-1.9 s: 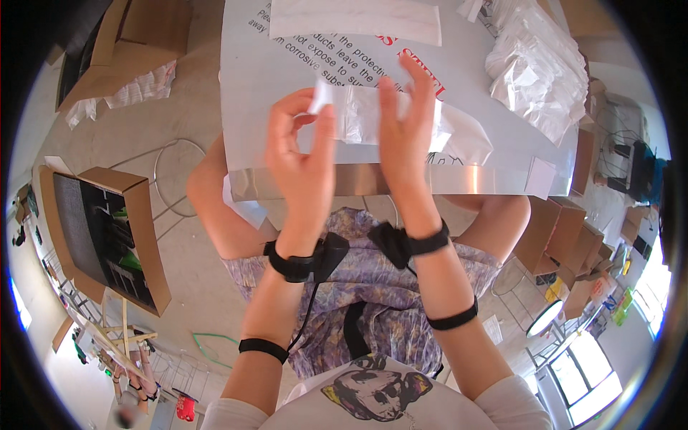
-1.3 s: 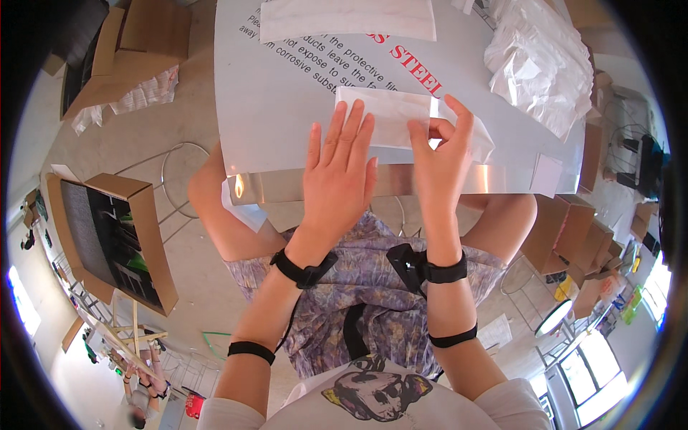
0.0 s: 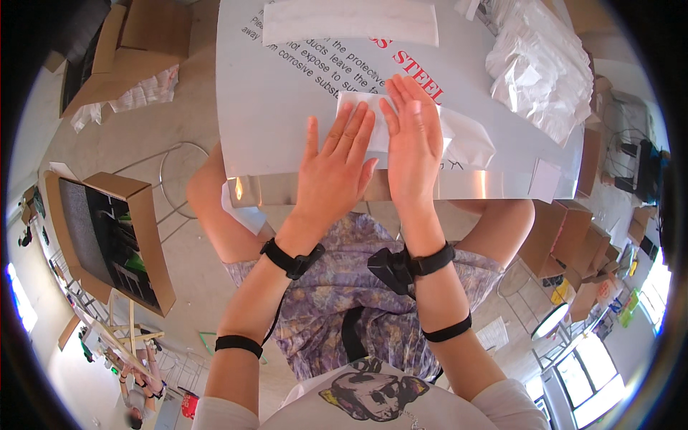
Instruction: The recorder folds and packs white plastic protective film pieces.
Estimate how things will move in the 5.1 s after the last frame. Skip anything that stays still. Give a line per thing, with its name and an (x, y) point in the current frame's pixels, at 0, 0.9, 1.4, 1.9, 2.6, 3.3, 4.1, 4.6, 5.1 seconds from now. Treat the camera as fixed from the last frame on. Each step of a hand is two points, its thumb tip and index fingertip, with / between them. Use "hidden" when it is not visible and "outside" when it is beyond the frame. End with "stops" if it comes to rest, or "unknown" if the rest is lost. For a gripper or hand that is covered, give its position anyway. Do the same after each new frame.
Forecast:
folded white plastic film stack: (380, 124) (411, 126) stops
white plastic film strip: (350, 20) (346, 16) (309, 51) (264, 346) (308, 356) (334, 347) (297, 298) (389, 282) (375, 309)
left hand: (370, 159)/(369, 113) (265, 31)/(248, 30) (257, 75)/(250, 71) (275, 362)/(259, 340) (333, 388)/(315, 387) (349, 385)/(334, 399) (242, 304)/(262, 266) (379, 346)/(380, 355) (330, 349)/(343, 338)
right hand: (411, 105)/(410, 81) (491, 209)/(477, 177) (473, 288)/(471, 268) (294, 375)/(274, 375) (337, 393)/(317, 381) (370, 388)/(353, 385) (400, 302)/(374, 270) (404, 335)/(411, 314) (381, 358)/(399, 352)

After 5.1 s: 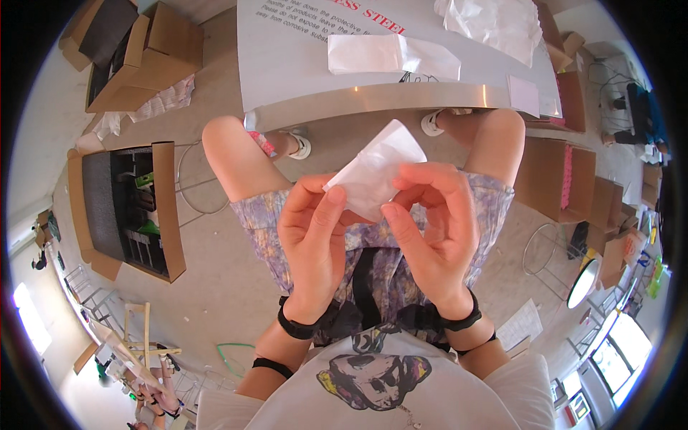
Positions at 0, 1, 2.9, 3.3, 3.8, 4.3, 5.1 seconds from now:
folded white plastic film stack: (387, 55) (387, 55) (387, 55) (387, 55) (387, 55) (387, 55) (420, 76)
white plastic film strip: (374, 172) (346, 107) (278, 39) (277, 37) (305, 41) (328, 47) (255, 51)
left hand: (328, 192)/(341, 182) (327, 135)/(322, 122) (266, 51)/(266, 52) (270, 46)/(268, 48) (328, 72)/(321, 59) (301, 82)/(257, 52) (240, 44)/(226, 48)
right hand: (388, 210)/(400, 172) (366, 118)/(363, 101) (397, 75)/(412, 64) (401, 71)/(418, 56) (325, 40)/(331, 49) (356, 36)/(358, 36) (453, 78)/(475, 78)

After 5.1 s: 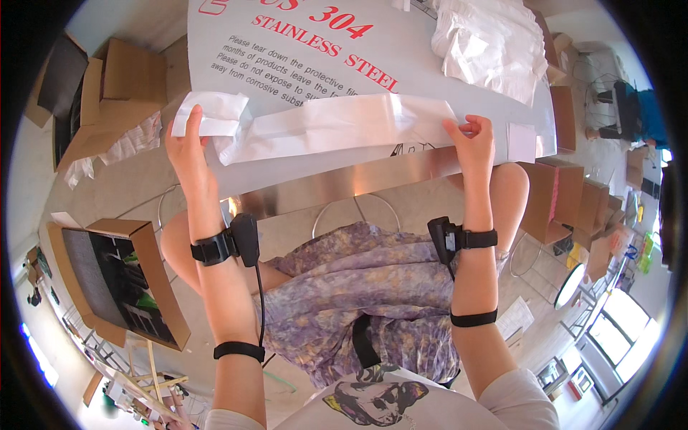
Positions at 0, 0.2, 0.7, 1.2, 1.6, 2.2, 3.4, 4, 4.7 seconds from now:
folded white plastic film stack: (409, 118) (410, 119) (413, 118) (410, 114) (346, 115) (359, 122) (361, 121) (346, 124) (349, 128)
left hand: (200, 110)/(185, 109) (208, 118)/(162, 126) (389, 162)/(388, 116) (390, 162)/(388, 118) (316, 100)/(334, 111) (336, 116)/(325, 106) (344, 121)/(328, 100) (312, 127)/(298, 104) (251, 110)/(232, 99)
right hand: (447, 124)/(469, 119) (445, 126)/(463, 118) (448, 123)/(457, 122) (429, 114)/(450, 86) (349, 134)/(370, 92) (401, 129)/(421, 100) (395, 143)/(403, 123) (428, 101)/(400, 84) (437, 101)/(417, 81)

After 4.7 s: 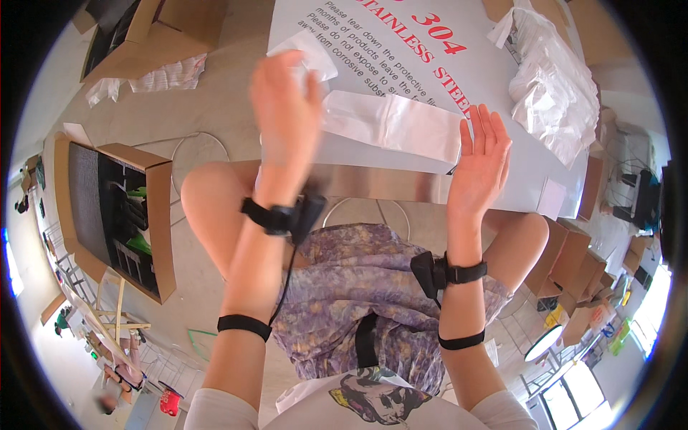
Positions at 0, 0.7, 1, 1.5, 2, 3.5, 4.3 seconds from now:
white plastic film strip: (312, 56) (297, 75) (423, 121) (453, 110) (459, 137) hidden (433, 98)
white plastic film strip: (355, 115) (355, 115) (355, 115) (355, 115) (376, 140) (381, 141) hidden
left hand: (327, 81)/(311, 62) (298, 57)/(291, 66) (412, 161)/(394, 151) (360, 151)/(322, 81) (380, 136)/(374, 130) (374, 144)/(385, 128) (395, 138)/(348, 98)
right hand: (506, 140)/(490, 113) (429, 178)/(445, 150) (373, 138)/(376, 109) (526, 126)/(506, 98) (530, 157)/(518, 133) unknown

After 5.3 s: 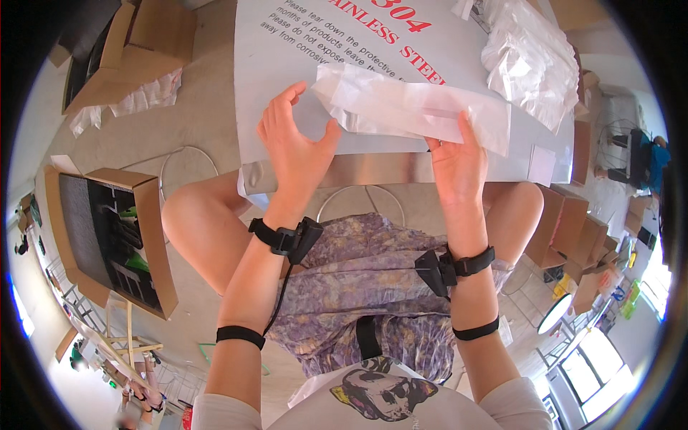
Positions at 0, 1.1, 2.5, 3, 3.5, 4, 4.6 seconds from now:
white plastic film strip: (414, 109) (333, 77) (442, 115) (447, 114) (495, 124) stops
white plastic film strip: (333, 107) (285, 106) (335, 101) (333, 101) (333, 102) (338, 101) (372, 96)
left hand: (328, 121)/(305, 88) (289, 120)/(264, 103) (331, 128)/(344, 121) (328, 128)/(341, 119) (330, 128)/(342, 120) (331, 128)/(340, 117) (364, 117)/(355, 110)
right hand: (465, 113)/(456, 97) (343, 71)/(321, 67) (468, 130)/(470, 121) (465, 132)/(462, 127) (462, 150)/(465, 150) (368, 82)/(382, 53) (387, 99)/(415, 77)

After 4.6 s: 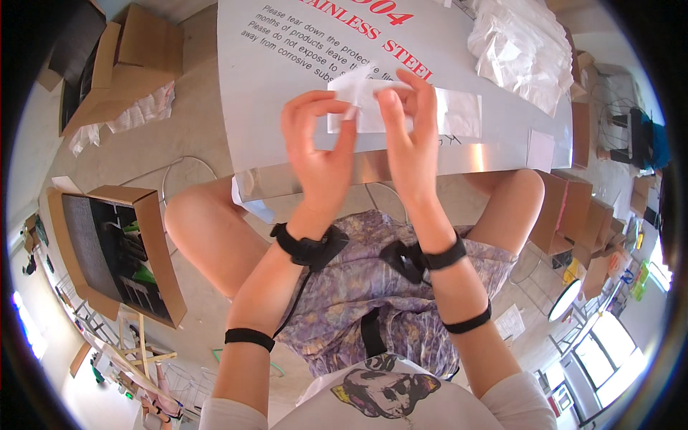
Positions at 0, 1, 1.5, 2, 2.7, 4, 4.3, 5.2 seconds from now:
white plastic film strip: (451, 113) (451, 113) (451, 113) (451, 113) (447, 113) (398, 109) (401, 109) (471, 111)
white plastic film strip: (357, 95) (394, 106) (401, 107) stops
left hand: (353, 116)/(343, 110) (359, 138)/(368, 103) (360, 137)/(368, 101) (380, 124)/(363, 81) (397, 157)/(397, 108) (370, 106)/(361, 112) (373, 104)/(367, 111) (425, 131)/(423, 92)
right hand: (374, 97)/(401, 71) (420, 116)/(447, 95) (429, 115)/(457, 91) (434, 94)/(416, 78) (469, 123)/(480, 128) (471, 103)/(461, 77) (466, 106)/(478, 80) (480, 116)/(469, 100)

